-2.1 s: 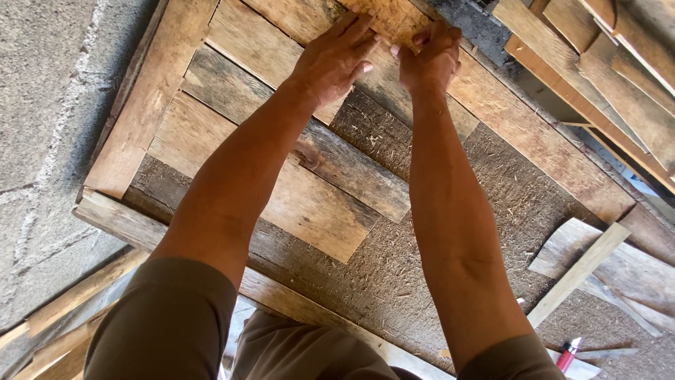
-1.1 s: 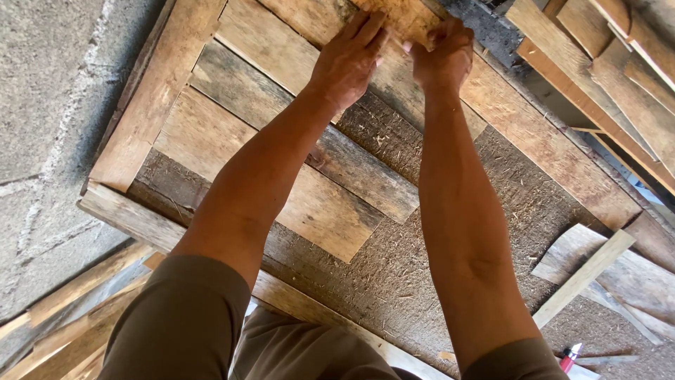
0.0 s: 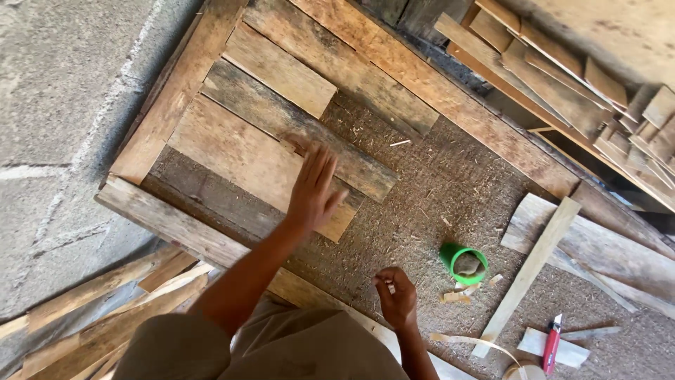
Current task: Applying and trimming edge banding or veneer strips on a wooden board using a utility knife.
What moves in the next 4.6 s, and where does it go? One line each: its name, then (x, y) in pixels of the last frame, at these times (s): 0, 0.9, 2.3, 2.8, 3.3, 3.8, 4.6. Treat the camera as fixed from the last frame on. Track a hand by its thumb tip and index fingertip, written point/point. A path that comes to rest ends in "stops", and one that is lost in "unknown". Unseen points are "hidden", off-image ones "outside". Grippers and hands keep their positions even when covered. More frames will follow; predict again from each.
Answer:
left hand: (346, 188)/(331, 154) (277, 291)/(244, 271) (244, 313)/(237, 288) (253, 301)/(244, 307) (362, 345)/(352, 324) (400, 329)/(394, 300) (390, 340)/(390, 312)
right hand: (375, 279)/(377, 278) (372, 332)/(371, 328) (358, 371)/(370, 367) outside outside outside outside

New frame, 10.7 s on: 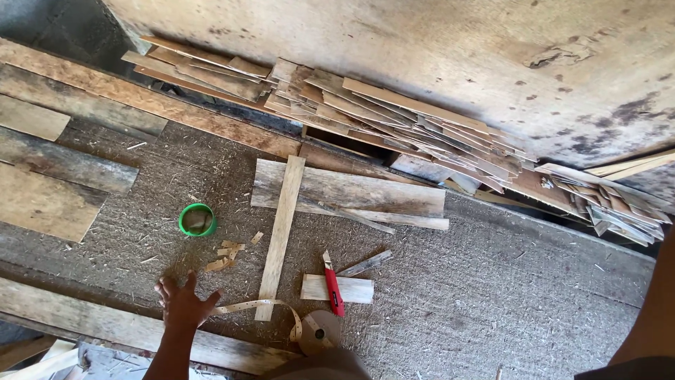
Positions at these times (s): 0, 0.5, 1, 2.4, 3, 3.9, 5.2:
long tan veneer strip with a dark knot: hidden hidden (327, 193) (404, 261) (404, 261) (404, 261) (438, 272)
stack of weathered veneer pieces: hidden hidden (389, 203) (385, 248) (368, 250) stops
pair of short gray-green and tan veneer pieces: hidden hidden (480, 204) (379, 250) (390, 243) (483, 295) (483, 295)
left hand: (222, 295)/(192, 271) (223, 290)/(194, 266) (223, 280)/(193, 253) (227, 283)/(193, 254) stops

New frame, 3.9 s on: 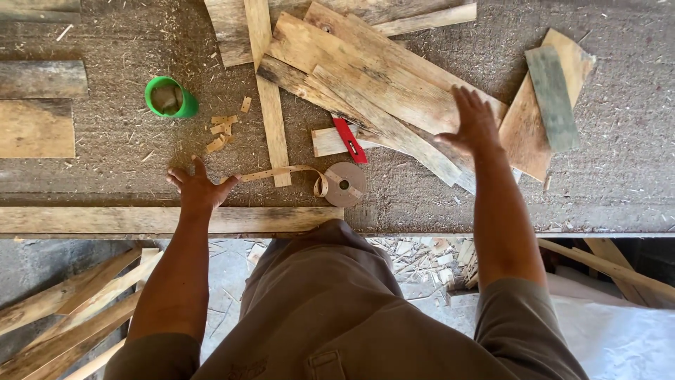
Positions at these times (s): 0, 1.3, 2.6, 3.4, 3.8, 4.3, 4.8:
long tan veneer strip with a dark knot: (385, 76) (463, 81) (23, 282) outside outside outside outside
left hand: (240, 178)/(194, 156) (242, 176)/(194, 156) (164, 278)/(168, 285) (70, 296)/(89, 283) outside outside outside
right hand: (437, 137)/(456, 85) (473, 114)/(504, 50) (228, 261)/(240, 207) (169, 267)/(138, 232) (119, 248)/(83, 217) (74, 225)/(37, 192) (77, 220)/(44, 187)

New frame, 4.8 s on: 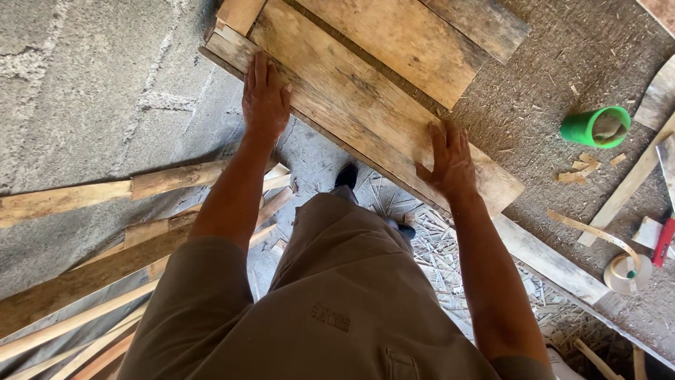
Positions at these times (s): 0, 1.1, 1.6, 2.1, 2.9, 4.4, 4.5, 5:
left hand: (290, 85)/(269, 60) (292, 81)/(285, 54) (295, 78)/(288, 51) (296, 78)/(290, 51) (295, 78)/(289, 52) (386, 152)/(388, 125) (406, 167)/(414, 140) (430, 189)/(435, 162)
right hand: (418, 165)/(432, 123) (424, 167)/(451, 121) (440, 171)/(461, 128) (440, 170)/(462, 127) (452, 170)/(479, 139) (582, 275)/(607, 278) (594, 279)/(618, 282) (642, 255)/(670, 245)

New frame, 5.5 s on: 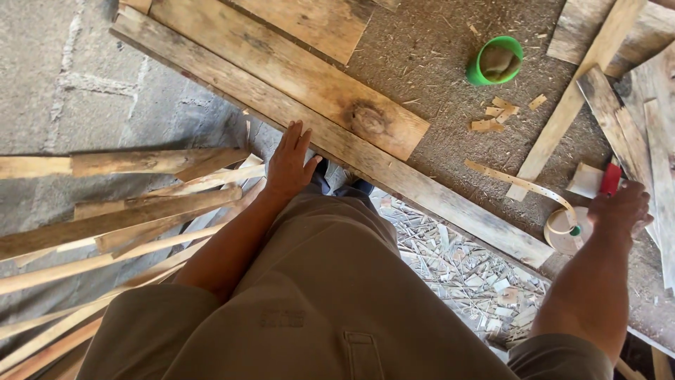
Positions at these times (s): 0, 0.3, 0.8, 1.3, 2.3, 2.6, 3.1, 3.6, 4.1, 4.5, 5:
red utility knife: (611, 179) (612, 180) (621, 197) (537, 254) (444, 206) (440, 184) (437, 177) (421, 154) (415, 154) (416, 149) (427, 138)
long tan veneer strip with a dark knot: (287, 70) (287, 70) (283, 68) (282, 69) (299, 43) (305, 34) (317, 85) (297, 78) (293, 80) (292, 77) (301, 70)
left hand: (318, 159)/(308, 130) (304, 132)/(304, 107) (306, 80)/(319, 62) (307, 72)/(318, 64) unknown
right hand: (603, 196)/(626, 185) (607, 204)/(627, 190) (614, 234)/(634, 222) (527, 274)/(540, 269) (464, 191)/(468, 177) (450, 173)/(450, 169) (445, 167)/(451, 168) (431, 147)/(435, 148) (430, 147)/(432, 149) (427, 148)/(428, 150) (436, 137)/(440, 137)

